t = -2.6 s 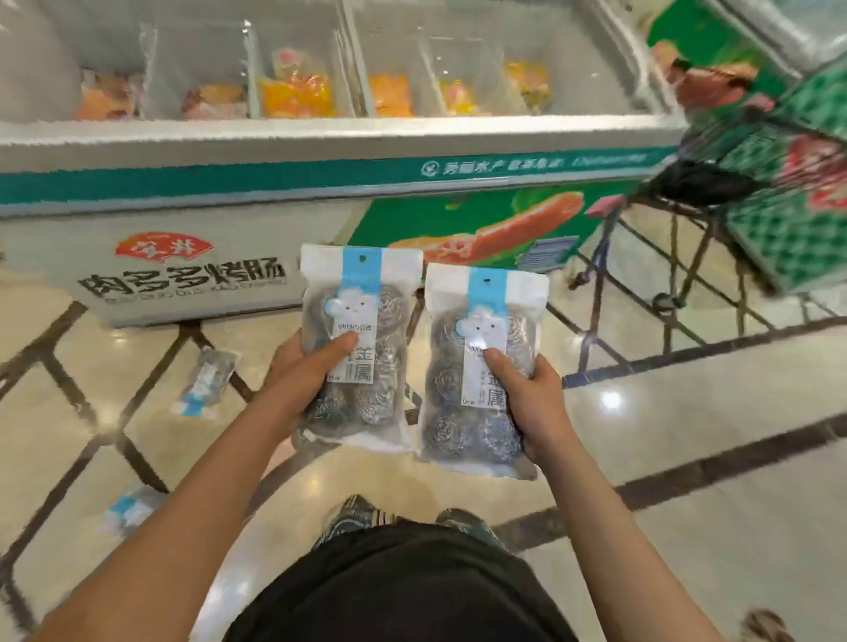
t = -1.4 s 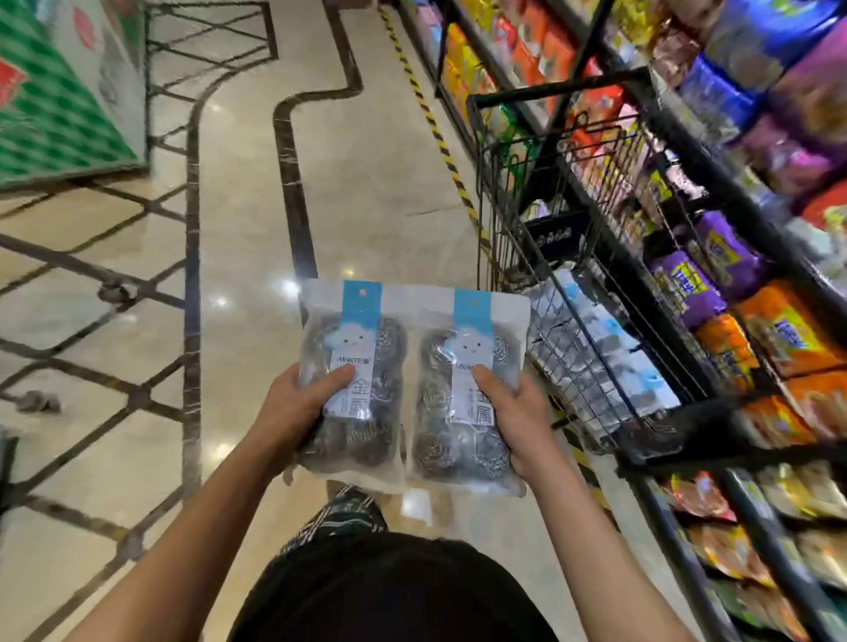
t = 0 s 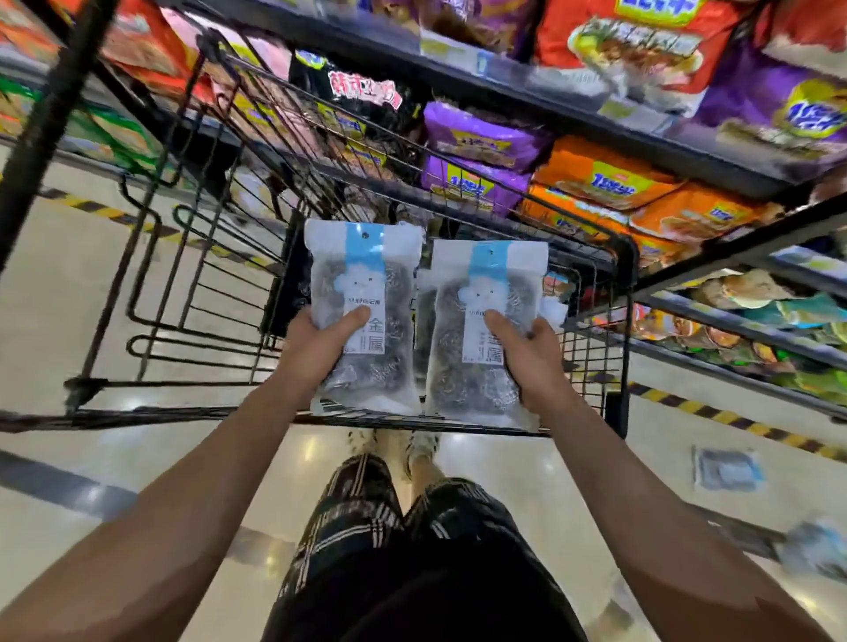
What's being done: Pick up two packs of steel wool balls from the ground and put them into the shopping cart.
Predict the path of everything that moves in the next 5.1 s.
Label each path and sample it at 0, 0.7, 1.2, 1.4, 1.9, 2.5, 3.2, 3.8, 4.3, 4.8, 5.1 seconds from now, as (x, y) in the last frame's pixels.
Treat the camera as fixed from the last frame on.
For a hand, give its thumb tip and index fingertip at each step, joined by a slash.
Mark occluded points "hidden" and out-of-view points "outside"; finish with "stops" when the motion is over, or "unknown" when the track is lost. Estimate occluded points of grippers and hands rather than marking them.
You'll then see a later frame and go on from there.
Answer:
pack of steel wool balls: (363, 318) (369, 324) (371, 321) (370, 335) (370, 335) (370, 335) hidden hidden hidden hidden hidden
pack of steel wool balls: (484, 334) (452, 329) (452, 325) (449, 335) (449, 335) (449, 335) hidden hidden hidden hidden hidden
left hand: (368, 308)/(353, 306) (373, 327)/(363, 327) (366, 331)/(347, 320) (364, 296)/(345, 290) (398, 289)/(384, 257) (664, 564)/(656, 510) outside outside outside outside outside
right hand: (483, 308)/(495, 322) (449, 318)/(461, 329) (467, 327)/(486, 328) (477, 325)/(496, 330) (514, 335)/(555, 330) outside outside outside outside outside outside

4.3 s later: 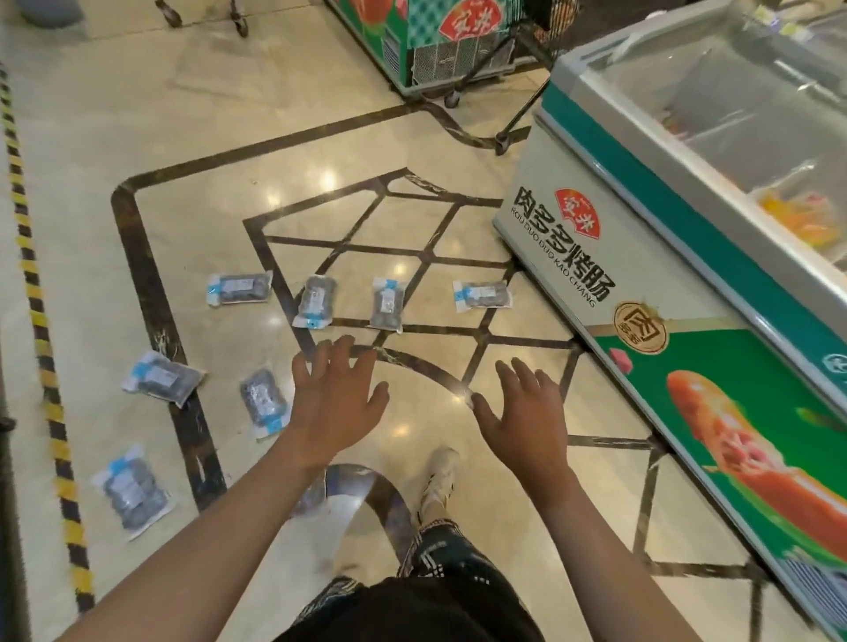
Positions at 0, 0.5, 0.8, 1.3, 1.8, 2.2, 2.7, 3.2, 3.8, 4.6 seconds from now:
pack of steel wool balls: (388, 304) (388, 304) (388, 304) (388, 304) (388, 304) (384, 308) (394, 302) (435, 237) (453, 159) (553, 196)
pack of steel wool balls: (483, 295) (483, 295) (483, 295) (483, 295) (483, 295) (477, 296) (477, 294) (487, 228) (530, 152) (606, 235)
left hand: (380, 391)/(365, 369) (451, 255)/(430, 245) (454, 215)/(436, 212) (453, 172)/(441, 168) (423, 276)/(414, 272) (395, 308)/(376, 318) (407, 299)/(399, 300) (436, 215)/(438, 225) (459, 115)/(457, 135) (569, 159)/(558, 172)
right hand: (476, 398)/(502, 372) (529, 262)/(545, 261) (525, 220)/(539, 219) (505, 176)/(516, 177) (483, 263)/(485, 259) (482, 292)/(476, 274) (480, 295)/(488, 291) (484, 217)/(487, 219) (529, 133)/(531, 134) (618, 206)/(627, 214)

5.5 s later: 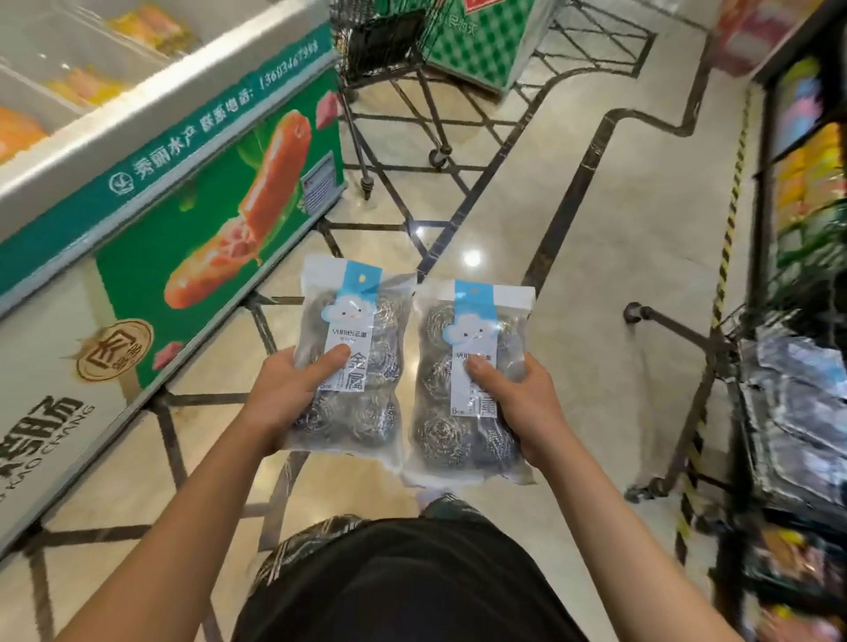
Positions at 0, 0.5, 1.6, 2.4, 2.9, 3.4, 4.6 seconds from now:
pack of steel wool balls: (349, 360) (573, 315) outside outside outside (831, 354) outside
pack of steel wool balls: (468, 381) (654, 384) outside outside outside outside outside
left hand: (346, 350)/(345, 361) (583, 302)/(553, 311) outside/(831, 304) outside (841, 360)/(832, 356) (825, 354)/(811, 340) outside
right hand: (470, 365)/(476, 351) (666, 370)/(669, 366) outside outside outside outside outside

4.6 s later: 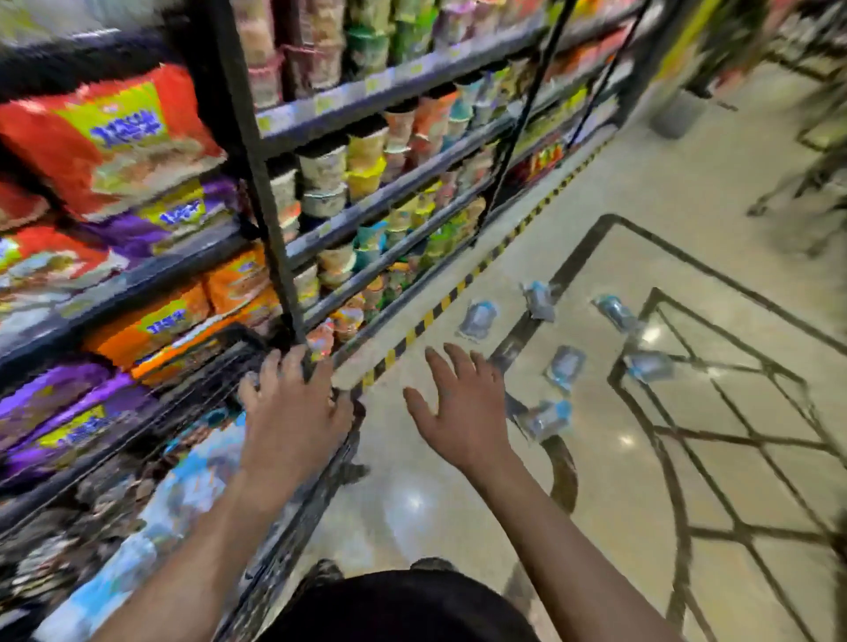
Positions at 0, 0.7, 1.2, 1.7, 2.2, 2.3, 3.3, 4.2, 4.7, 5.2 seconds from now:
pack of steel wool balls: (478, 319) (478, 319) (478, 319) (478, 319) hidden hidden (477, 319) (537, 308) (573, 241) (593, 211)
pack of steel wool balls: (544, 420) (544, 420) (544, 420) (544, 420) (544, 420) (544, 420) (547, 421) (582, 338) (635, 260) (667, 226)
left hand: (340, 399)/(324, 379) (590, 409)/(568, 386) (585, 317)/(565, 309) (584, 245)/(577, 238) (606, 243)/(596, 238) (607, 246)/(597, 241) (480, 328)/(464, 322) (542, 300)/(534, 308) (583, 229)/(572, 235) (603, 193)/(595, 194)
right hand: (409, 387)/(429, 356) (678, 444)/(681, 430) (650, 345)/(662, 343) (662, 273)/(676, 282) (670, 278)/(680, 292) (664, 281)/(674, 294) (538, 407)/(544, 432) (581, 337)/(580, 342) (644, 256)/(639, 261) (671, 222)/(670, 226)

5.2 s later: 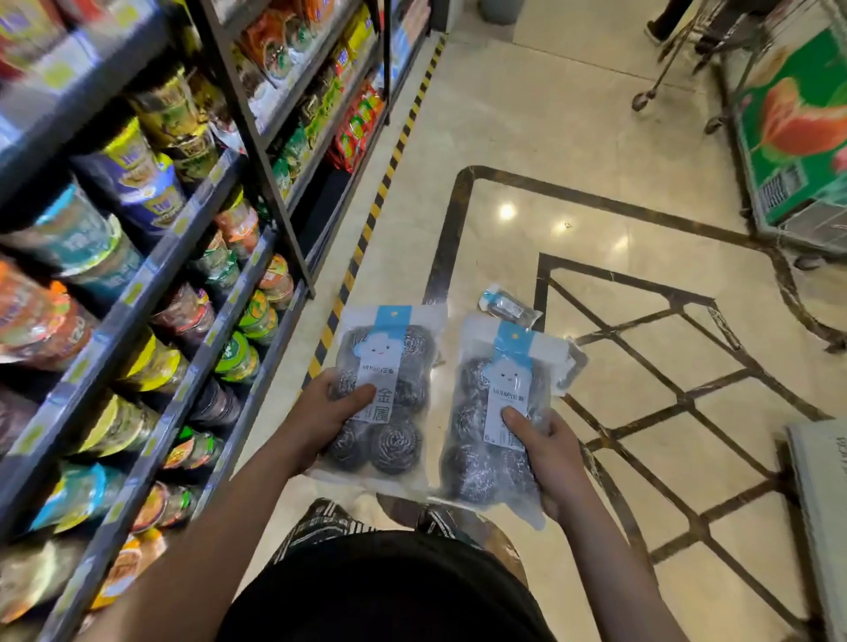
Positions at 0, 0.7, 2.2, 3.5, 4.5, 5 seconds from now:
pack of steel wool balls: (380, 393) (275, 629) hidden outside hidden hidden
pack of steel wool balls: (500, 413) (374, 474) outside outside outside outside
left hand: (372, 388)/(366, 378) (258, 618)/(249, 601) unknown
right hand: (502, 416)/(505, 406) (374, 474)/(372, 447) outside outside unknown

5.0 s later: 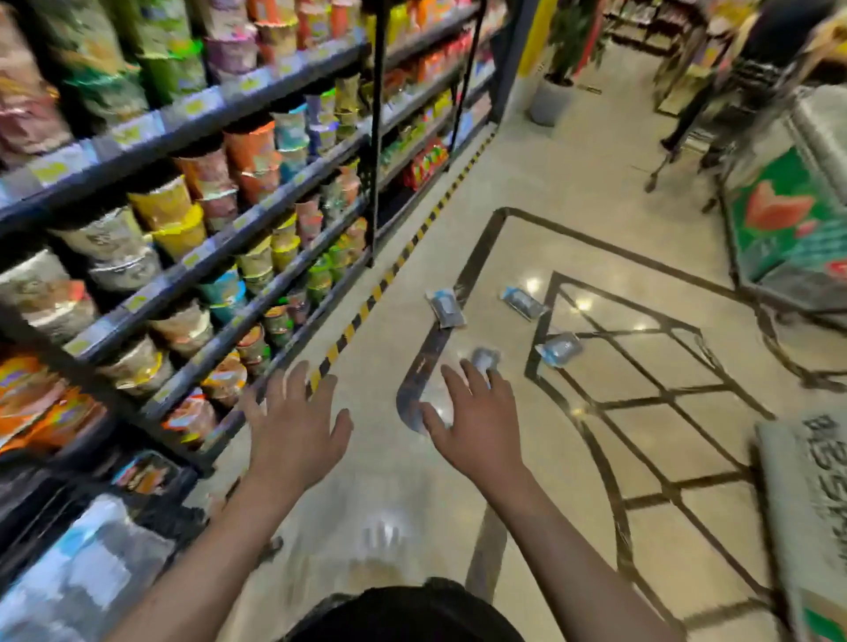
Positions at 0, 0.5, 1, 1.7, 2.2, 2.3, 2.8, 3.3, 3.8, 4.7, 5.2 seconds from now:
pack of steel wool balls: (446, 307) (446, 307) (446, 307) (446, 307) (446, 307) (446, 307) (445, 306) (441, 308) (470, 273) (545, 194) (602, 266)
pack of steel wool balls: (484, 360) (484, 360) (484, 360) (484, 360) (484, 360) (484, 360) (481, 365) (480, 353) (521, 299) (574, 219) (595, 298)
left hand: (340, 418)/(323, 400) (457, 357)/(441, 341) (462, 259)/(454, 252) (492, 220)/(483, 217) (468, 275)/(464, 271) (458, 294)/(454, 290) (454, 310)/(433, 304) (450, 313)/(444, 312) (480, 263)/(468, 275) (552, 179)/(548, 190) (604, 251)/(610, 255)
right hand: (425, 403)/(446, 376) (530, 379)/(551, 365) (516, 266)/(536, 269) (535, 237)/(549, 243) (500, 297)/(507, 300) (492, 318)/(499, 320) (482, 369)/(475, 361) (490, 356)/(492, 355) (515, 300)/(519, 305) (577, 213)/(584, 224) (601, 291)/(606, 307)

